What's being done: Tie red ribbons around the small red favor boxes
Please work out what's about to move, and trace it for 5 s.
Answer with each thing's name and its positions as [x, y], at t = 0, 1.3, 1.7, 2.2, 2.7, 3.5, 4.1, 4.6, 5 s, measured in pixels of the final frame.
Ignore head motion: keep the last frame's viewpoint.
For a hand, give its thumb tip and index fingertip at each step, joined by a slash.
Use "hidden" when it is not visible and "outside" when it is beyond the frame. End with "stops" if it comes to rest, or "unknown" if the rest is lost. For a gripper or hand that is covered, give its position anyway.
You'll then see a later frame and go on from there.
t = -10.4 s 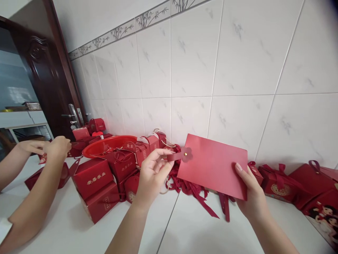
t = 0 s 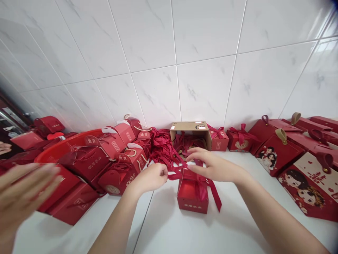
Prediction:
small red favor box: [193, 193] [190, 209] [190, 209] [190, 209] [190, 209] [189, 213] [180, 234] [178, 247] [178, 244]
red satin ribbon: hidden [193, 199] [193, 195] [192, 191] [189, 189] [188, 191] [176, 201] [176, 206] [179, 205]
right hand: [188, 167]/[186, 167] [214, 200]/[222, 205] [222, 189]/[221, 194] [237, 187]/[230, 183] [210, 198]/[214, 202] [220, 176]/[216, 176] [213, 147]/[208, 148] [205, 141]/[207, 154] [210, 138]/[205, 148]

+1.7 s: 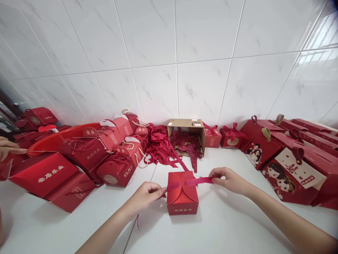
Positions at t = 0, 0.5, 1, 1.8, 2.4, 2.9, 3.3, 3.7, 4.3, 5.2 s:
small red favor box: [182, 193] [182, 193] [182, 193] [184, 194] [176, 201] [176, 205] [176, 204] [182, 202] [185, 214] [184, 209]
red satin ribbon: [186, 183] [186, 181] [183, 179] [183, 177] [174, 179] [174, 181] [176, 181] [180, 180] [184, 190] [180, 166]
left hand: [168, 187]/[162, 200] [163, 183]/[160, 191] [166, 198]/[164, 187] [141, 169]/[139, 168] [154, 142]/[151, 140] [157, 129]/[156, 127] [155, 131]/[155, 131] [152, 127]/[151, 127] [172, 134]/[170, 133] [177, 150]/[178, 144]
right hand: [213, 179]/[212, 184] [226, 177]/[220, 174] [202, 185]/[205, 189] [211, 164]/[208, 165] [206, 135]/[202, 138] [200, 129]/[201, 142] [204, 127]/[200, 137] [212, 123]/[205, 129] [205, 129]/[205, 130] [199, 157]/[185, 162]

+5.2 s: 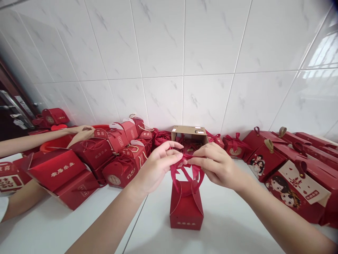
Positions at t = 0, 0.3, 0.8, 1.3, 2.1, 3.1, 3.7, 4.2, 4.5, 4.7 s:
small red favor box: [186, 207] [186, 206] [189, 205] [189, 205] [189, 203] [191, 205] [188, 202] [194, 198] [195, 201] [195, 199]
red satin ribbon: [184, 168] [187, 163] [189, 196] [189, 196] [189, 196] [195, 187] [187, 190] [190, 184] [195, 178] [197, 175]
left hand: [182, 153]/[183, 148] [177, 161]/[178, 137] [134, 196]/[145, 182] [182, 196]/[176, 190] [185, 200]/[169, 201] [186, 183]/[188, 179] [178, 193]/[171, 187] [186, 187]/[176, 194] [199, 168]/[198, 180] [199, 157]/[203, 158]
right hand: [202, 161]/[189, 164] [209, 164]/[194, 164] [243, 202]/[247, 209] [198, 200]/[208, 204] [202, 198]/[213, 208] [197, 188]/[194, 189] [190, 186]/[189, 193] [196, 184]/[195, 188] [196, 189]/[193, 194] [194, 187]/[199, 198]

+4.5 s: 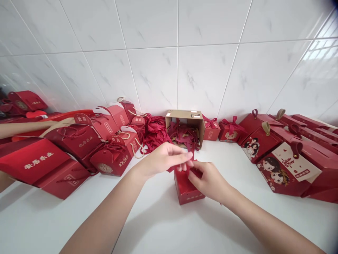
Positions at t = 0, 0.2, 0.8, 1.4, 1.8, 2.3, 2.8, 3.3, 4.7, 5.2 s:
small red favor box: [189, 186] [189, 184] [190, 187] [192, 188] [192, 188] [189, 185] [187, 204] [192, 194] [190, 198] [192, 200]
red satin ribbon: [190, 164] [191, 161] [190, 165] [187, 171] [187, 170] [188, 166] [191, 185] [190, 176] [190, 191] [195, 196]
left hand: [194, 155]/[192, 167] [194, 142]/[198, 143] [189, 173]/[185, 169] [182, 170]/[183, 172] [183, 168]/[183, 171] [186, 171]/[185, 173] [184, 183]/[185, 184] [182, 176]/[181, 179] [182, 183]/[181, 186] [183, 178]/[188, 174]
right hand: [190, 174]/[187, 179] [188, 173]/[193, 183] [187, 167]/[191, 174] [188, 173]/[183, 174] [186, 170]/[186, 177] [188, 163]/[187, 177] [199, 180]/[198, 179] [203, 172]/[202, 175] [198, 185]/[182, 191] [204, 190]/[186, 197]

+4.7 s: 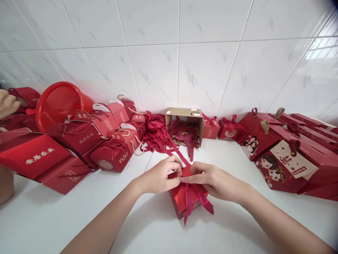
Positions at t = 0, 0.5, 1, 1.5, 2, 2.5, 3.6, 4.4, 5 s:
small red favor box: [189, 193] [191, 195] [208, 204] [212, 203] [200, 202] [196, 203] [195, 200] [198, 202] [200, 203]
red satin ribbon: [189, 186] [193, 192] [211, 198] [216, 197] [202, 189] [196, 191] [193, 191] [195, 190] [200, 192]
left hand: [181, 179]/[180, 182] [182, 174]/[187, 170] [199, 190]/[196, 190] [200, 189]/[192, 190] [196, 189]/[184, 187] [198, 188]/[179, 181] [198, 189]/[186, 187] [201, 190]/[190, 190] [201, 180]/[188, 188]
right hand: [196, 180]/[181, 186] [202, 185]/[185, 192] [222, 190]/[202, 202] [224, 190]/[204, 202] [208, 183]/[199, 186] [207, 181]/[203, 183] [210, 175]/[203, 180] [212, 172]/[206, 177] [215, 171]/[209, 172]

